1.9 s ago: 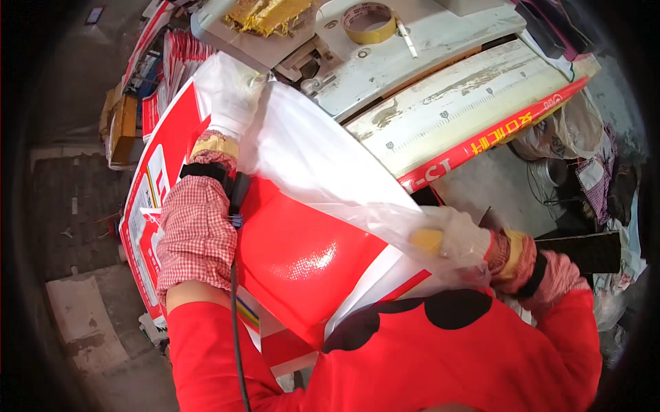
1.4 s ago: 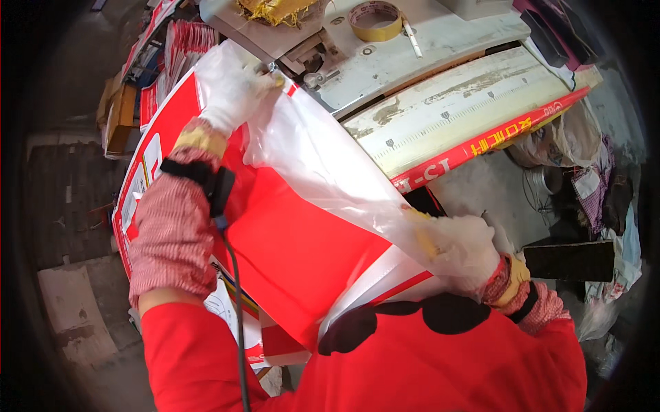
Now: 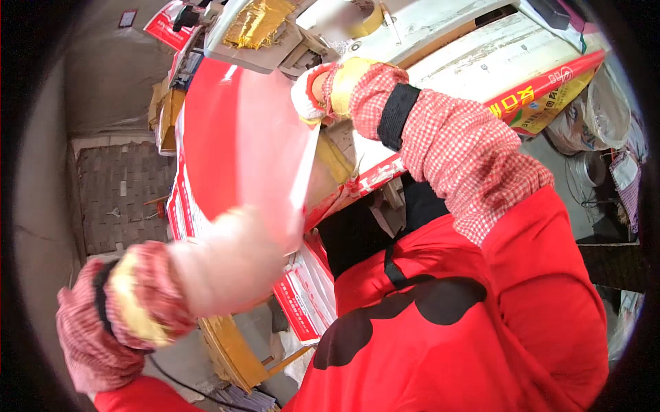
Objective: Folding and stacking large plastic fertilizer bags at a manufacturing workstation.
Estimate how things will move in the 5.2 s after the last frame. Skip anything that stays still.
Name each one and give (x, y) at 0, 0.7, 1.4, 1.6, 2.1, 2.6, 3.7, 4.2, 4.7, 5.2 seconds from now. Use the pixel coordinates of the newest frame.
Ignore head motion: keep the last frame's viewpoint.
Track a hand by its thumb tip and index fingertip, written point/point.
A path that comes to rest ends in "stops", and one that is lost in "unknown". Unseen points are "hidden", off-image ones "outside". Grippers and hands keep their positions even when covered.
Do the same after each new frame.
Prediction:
red and white LUXI fertilizer bag with clear liner: (242, 144) (212, 122) (202, 143) (217, 137) (230, 145) (198, 136) (217, 248) (264, 208) (261, 290) (308, 309)
left hand: (257, 271)/(247, 265) (248, 261)/(244, 251) (295, 237)/(297, 217) (308, 263)/(319, 235) (213, 202)/(224, 199) (297, 134)/(295, 128) (213, 296)/(206, 285) (233, 287)/(243, 274) (282, 354)/(288, 344) (385, 346)/(388, 348)
right hand: (316, 118)/(320, 117) (285, 90)/(296, 92) (296, 122)/(293, 129) (324, 135)/(315, 139) (287, 163)/(288, 152) (293, 118)/(290, 117) (197, 233)/(164, 217) (387, 89)/(388, 81) (259, 185)/(253, 179) (327, 232)/(336, 228)

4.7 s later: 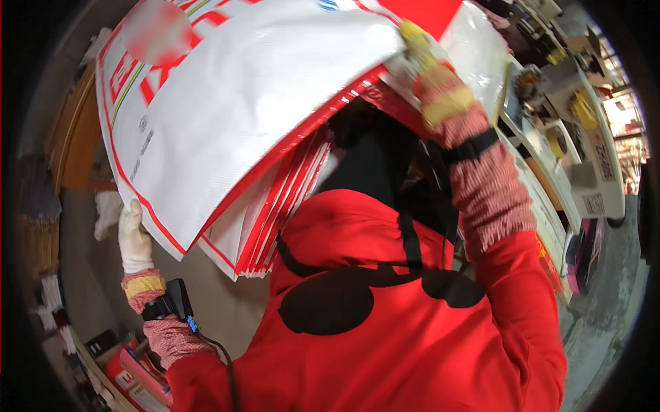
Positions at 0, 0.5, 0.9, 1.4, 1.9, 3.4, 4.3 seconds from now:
red and white LUXI fertilizer bag with clear liner: (237, 98) (190, 172) (199, 178) (303, 172) stops
red and white LUXI fertilizer bag with clear liner: (433, 19) (433, 19) (433, 19) (433, 19) outside (314, 45) (364, 12)
left hand: (134, 204)/(148, 193) (216, 275)/(215, 280) (199, 272)/(196, 272) (373, 49)/(372, 24) (400, 24)/(398, 19) outside unknown
right hand: (388, 42)/(383, 30) (291, 126)/(297, 132) (284, 125)/(284, 134) (333, 160)/(325, 166) (424, 29)/(421, 38) outside (364, 95)/(360, 73)

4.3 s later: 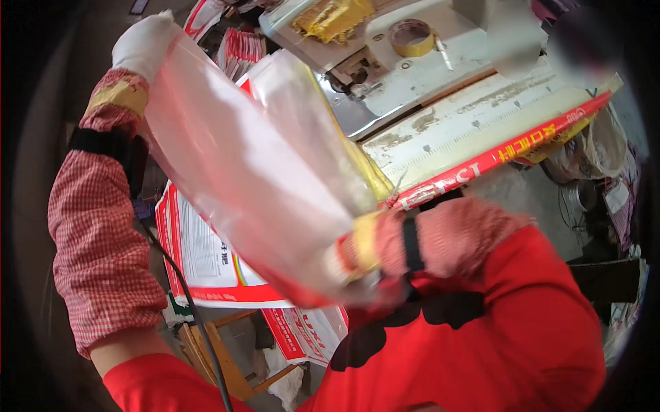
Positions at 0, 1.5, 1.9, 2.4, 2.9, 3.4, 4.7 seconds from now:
red and white LUXI fertilizer bag with clear liner: (253, 185) (334, 216) (339, 208) (294, 181) (257, 159) (267, 137) (261, 143)
left hand: (166, 25)/(162, 28) (320, 86)/(322, 80) (311, 68)/(308, 64) (266, 78)/(268, 74) (233, 253)/(210, 237) (339, 304)/(328, 291) (350, 285)/(345, 279)
right hand: (295, 257)/(284, 246) (453, 224)/(441, 209) (431, 206)/(420, 190) (345, 113)/(348, 108) (352, 125)/(344, 122) (381, 174)/(373, 160) (370, 135)/(377, 121)

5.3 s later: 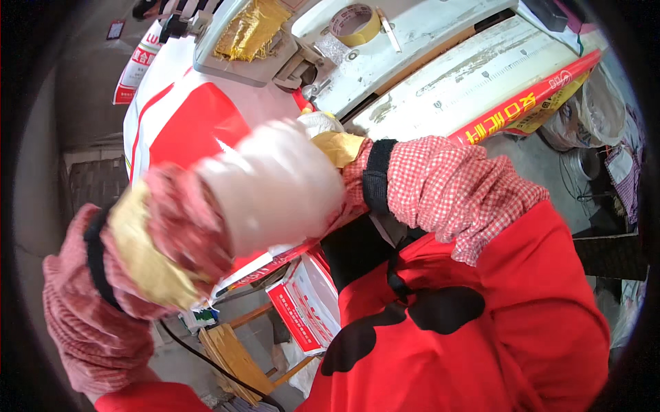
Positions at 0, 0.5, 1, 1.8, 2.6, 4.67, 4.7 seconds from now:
red and white LUXI fertilizer bag with clear liner: (201, 118) (203, 159) (209, 105) (139, 150) (261, 255) (318, 309) (315, 309)
left hand: (305, 225)/(284, 204) (320, 292)/(327, 278) (300, 200)/(310, 199) (123, 213)/(120, 209) (235, 330)/(236, 324) (370, 353)/(366, 361) (362, 352)/(357, 363)
right hand: (325, 134)/(310, 140) (328, 175)/(323, 168) (324, 156)/(323, 151) (262, 131)/(262, 120) (239, 256)/(245, 257) (313, 271)/(317, 270) (312, 270)/(315, 268)

